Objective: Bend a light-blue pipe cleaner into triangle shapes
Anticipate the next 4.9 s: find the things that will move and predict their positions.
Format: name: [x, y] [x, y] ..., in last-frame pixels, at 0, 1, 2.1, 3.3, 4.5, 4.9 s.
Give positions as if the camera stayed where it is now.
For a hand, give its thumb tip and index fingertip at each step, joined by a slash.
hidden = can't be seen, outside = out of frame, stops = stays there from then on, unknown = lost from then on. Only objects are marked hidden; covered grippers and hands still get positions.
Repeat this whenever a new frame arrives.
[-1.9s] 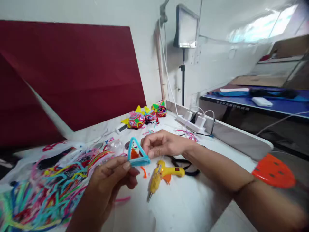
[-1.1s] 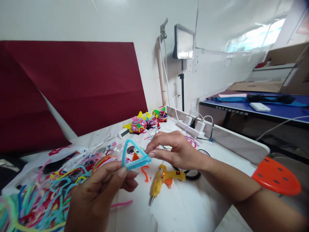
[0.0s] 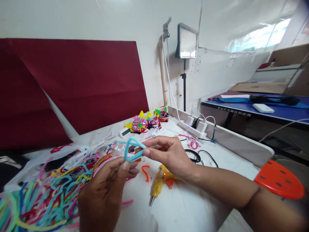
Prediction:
left hand: [129, 163]/[127, 160] [129, 161]/[129, 161] [128, 156]/[127, 157] stops
right hand: [142, 155]/[142, 147] [143, 154]/[144, 149] [142, 155]/[143, 149] [141, 156]/[143, 151] [139, 154]/[143, 157] [138, 159]/[141, 155]

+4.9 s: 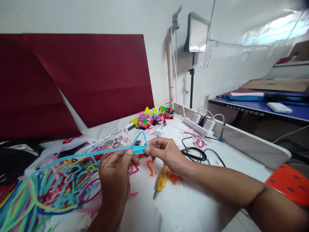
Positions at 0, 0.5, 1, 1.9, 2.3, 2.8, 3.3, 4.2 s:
light-blue pipe cleaner bent into a triangle: [140, 147] [145, 148] [149, 150] stops
left hand: [134, 149]/[132, 153] [139, 152]/[138, 157] [144, 155]/[144, 158] stops
right hand: [144, 152]/[146, 149] [143, 154]/[144, 151] [145, 154]/[147, 154] [144, 154]/[149, 154] [145, 153]/[151, 153] [145, 153]/[151, 154] [145, 149]/[149, 150] [145, 156]/[150, 154]

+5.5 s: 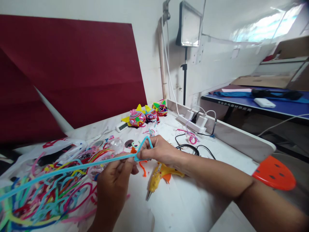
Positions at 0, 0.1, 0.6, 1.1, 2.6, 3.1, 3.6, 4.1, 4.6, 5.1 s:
right hand: [138, 157]/[142, 155] [138, 157]/[142, 155] [138, 157]/[142, 156] [138, 158]/[141, 157] [138, 161]/[142, 159] [138, 162]/[139, 160] [137, 163]/[139, 159] [137, 165]/[140, 159] [136, 164]/[140, 158] [137, 160]/[142, 159]

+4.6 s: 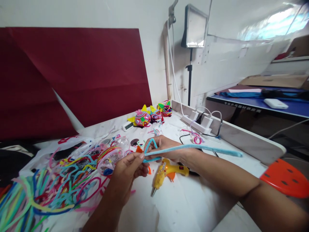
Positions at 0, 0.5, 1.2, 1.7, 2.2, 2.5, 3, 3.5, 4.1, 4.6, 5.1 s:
light-blue pipe cleaner bent into a triangle: [151, 153] [151, 154] [152, 153] [150, 152] [151, 152] [151, 153] [146, 151] [141, 148] stops
left hand: [146, 156]/[146, 161] [147, 155]/[147, 161] [146, 155]/[146, 159] [145, 154]/[145, 157] [146, 154]/[146, 158] [146, 155]/[145, 158] [141, 153]/[140, 155] [135, 151]/[133, 151] [134, 150]/[132, 151] [132, 149]/[134, 151] [136, 150]/[136, 152]
right hand: [143, 160]/[146, 155] [144, 156]/[148, 156] [145, 157]/[146, 156] [146, 156]/[147, 153] [146, 158]/[147, 151] [146, 157]/[147, 150] [146, 153]/[143, 148] [145, 146]/[146, 147] stops

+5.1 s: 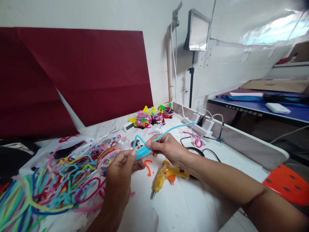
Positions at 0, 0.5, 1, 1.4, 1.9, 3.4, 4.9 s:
light-blue pipe cleaner bent into a triangle: [141, 150] [137, 153] [136, 154] [136, 154] [136, 154] [137, 153] [141, 154]
left hand: [137, 151]/[137, 153] [145, 154]/[144, 152] [141, 153]/[140, 152] [140, 153]/[141, 153] [140, 154]/[141, 153] [141, 153]/[143, 155] [146, 157]/[143, 158]
right hand: [145, 145]/[147, 147] [144, 149]/[145, 149] [143, 151]/[143, 152] [144, 152]/[145, 153] [143, 151]/[145, 152] [145, 148]/[148, 156] [148, 155]/[151, 156]

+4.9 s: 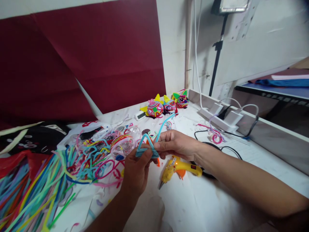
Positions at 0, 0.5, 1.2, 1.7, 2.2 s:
right hand: [155, 150]/[158, 150] [155, 152]/[158, 150] [154, 144]/[151, 149] [153, 146]/[150, 150] [154, 146]/[152, 151]

